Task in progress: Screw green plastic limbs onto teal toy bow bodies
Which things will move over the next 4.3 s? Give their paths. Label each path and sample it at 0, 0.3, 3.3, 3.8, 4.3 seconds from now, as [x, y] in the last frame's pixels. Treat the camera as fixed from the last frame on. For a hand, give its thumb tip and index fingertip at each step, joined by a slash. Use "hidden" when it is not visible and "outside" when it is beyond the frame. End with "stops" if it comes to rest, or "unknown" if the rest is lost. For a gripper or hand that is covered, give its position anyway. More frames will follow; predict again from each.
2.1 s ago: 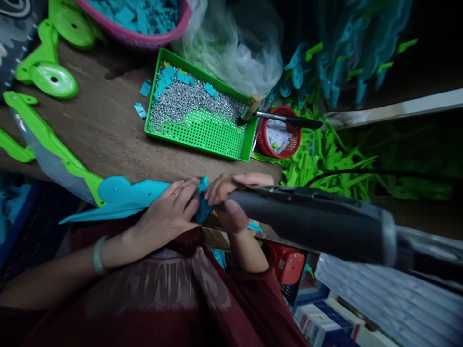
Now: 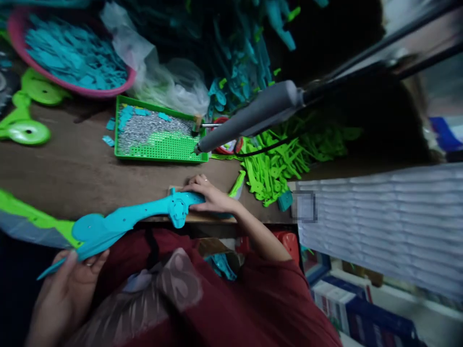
teal toy bow with green limbs: [178, 207] [179, 207] [181, 203] [181, 201] [183, 199]
small hammer with black handle: [211, 125] [211, 125] [238, 214] [226, 227] hidden
right hand: [188, 210]/[180, 192] [189, 209]/[184, 192] [225, 234]/[220, 214] [235, 239]/[233, 222] unknown

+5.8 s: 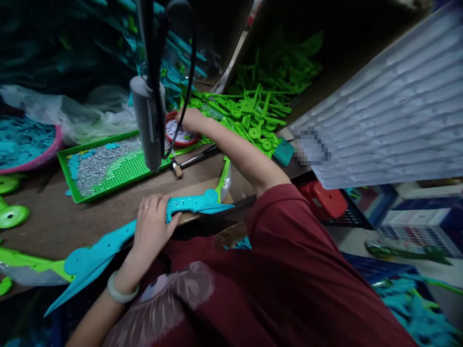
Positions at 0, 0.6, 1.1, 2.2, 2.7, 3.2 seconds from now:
teal toy bow with green limbs: [148, 220] [149, 216] [152, 216] [158, 225] [133, 222] [131, 218]
left hand: [178, 210]/[169, 195] [175, 209]/[168, 198] [173, 213]/[172, 201] [124, 249]/[126, 228] [86, 202]/[64, 211] [87, 234]/[101, 223]
right hand: [183, 121]/[181, 123] [185, 117]/[180, 118] [205, 133]/[202, 136] [210, 229]/[202, 204] [220, 210]/[207, 201] unknown

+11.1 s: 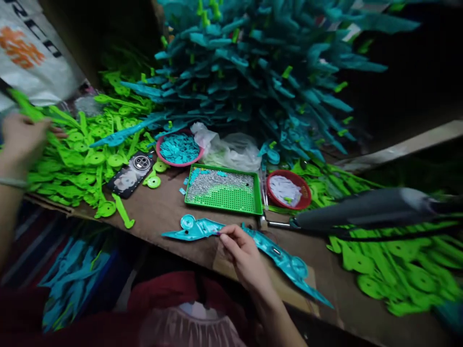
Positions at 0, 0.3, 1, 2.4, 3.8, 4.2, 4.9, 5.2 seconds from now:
teal bow body half shell: [250, 239] [245, 241] [245, 241] [245, 241] [245, 241] [245, 241] [237, 243] [234, 244]
green plastic bow limb: [30, 111] [76, 159] [190, 280] [186, 215] [195, 223] [193, 224] [177, 194] [177, 201]
thin red and blue wire: hidden hidden hidden hidden hidden hidden [192, 223] [212, 219]
right hand: [221, 234]/[218, 235] [204, 261]/[201, 263] [202, 249]/[205, 254] [186, 222]/[191, 231] [196, 237]/[197, 248] [196, 241]/[197, 247] [210, 240]/[209, 245] [253, 240]/[246, 234]

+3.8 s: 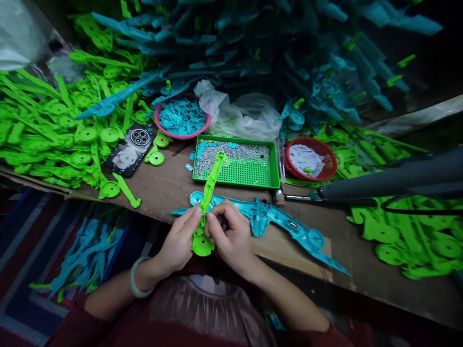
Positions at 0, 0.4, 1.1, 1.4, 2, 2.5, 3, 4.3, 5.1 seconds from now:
teal bow body half shell: [259, 216] [259, 216] [255, 220] [249, 220] [246, 219] [253, 229] stops
green plastic bow limb: [208, 200] [206, 201] [185, 167] [186, 175] [217, 170] [218, 174] [187, 186] [211, 175] [216, 193]
thin red and blue wire: hidden hidden [205, 200] [227, 194] [227, 209] [231, 210] hidden hidden [220, 245]
left hand: [205, 210]/[213, 206] [204, 208]/[205, 226] [184, 185]/[190, 185] [189, 192]/[198, 187] [212, 188]/[216, 194] [216, 183]/[219, 188] [187, 194]/[193, 194] [209, 184]/[220, 174] [213, 199]/[221, 205]
right hand: [210, 214]/[211, 226] [210, 218]/[211, 225] [227, 217]/[225, 222] [273, 214]/[264, 208] [286, 197]/[281, 196] [250, 223]/[249, 216] [204, 239]/[187, 232] [217, 175]/[218, 184] [224, 194]/[219, 194]

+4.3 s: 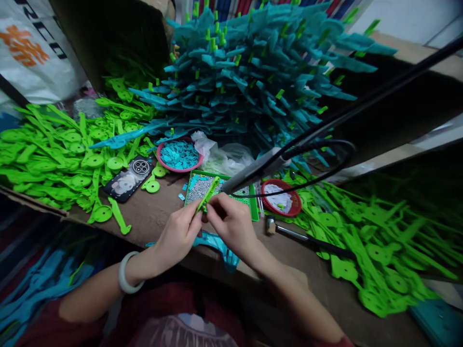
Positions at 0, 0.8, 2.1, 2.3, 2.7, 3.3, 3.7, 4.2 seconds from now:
teal bow body half shell: [229, 253] [229, 253] [229, 253] [229, 253] [240, 250] [253, 248] [232, 234] [231, 235]
green plastic bow limb: [203, 205] [206, 222] [208, 237] [206, 234] [172, 221] [161, 241] [163, 220] [142, 214]
thin red and blue wire: hidden [208, 272] [207, 289] [204, 291] [198, 279] [189, 262] [197, 243] [169, 222]
left hand: [201, 213]/[210, 206] [204, 227]/[210, 233] [207, 242]/[213, 252] [208, 233]/[211, 246] [176, 197]/[183, 207] [165, 211]/[169, 221] [160, 194]/[166, 202] [144, 190]/[152, 197]
right hand: [208, 206]/[209, 213] [213, 223]/[209, 222] [215, 238]/[215, 240] [211, 228]/[216, 231] [241, 245]/[239, 244] [225, 259]/[220, 244] [212, 255]/[201, 245] [235, 260]/[238, 235]

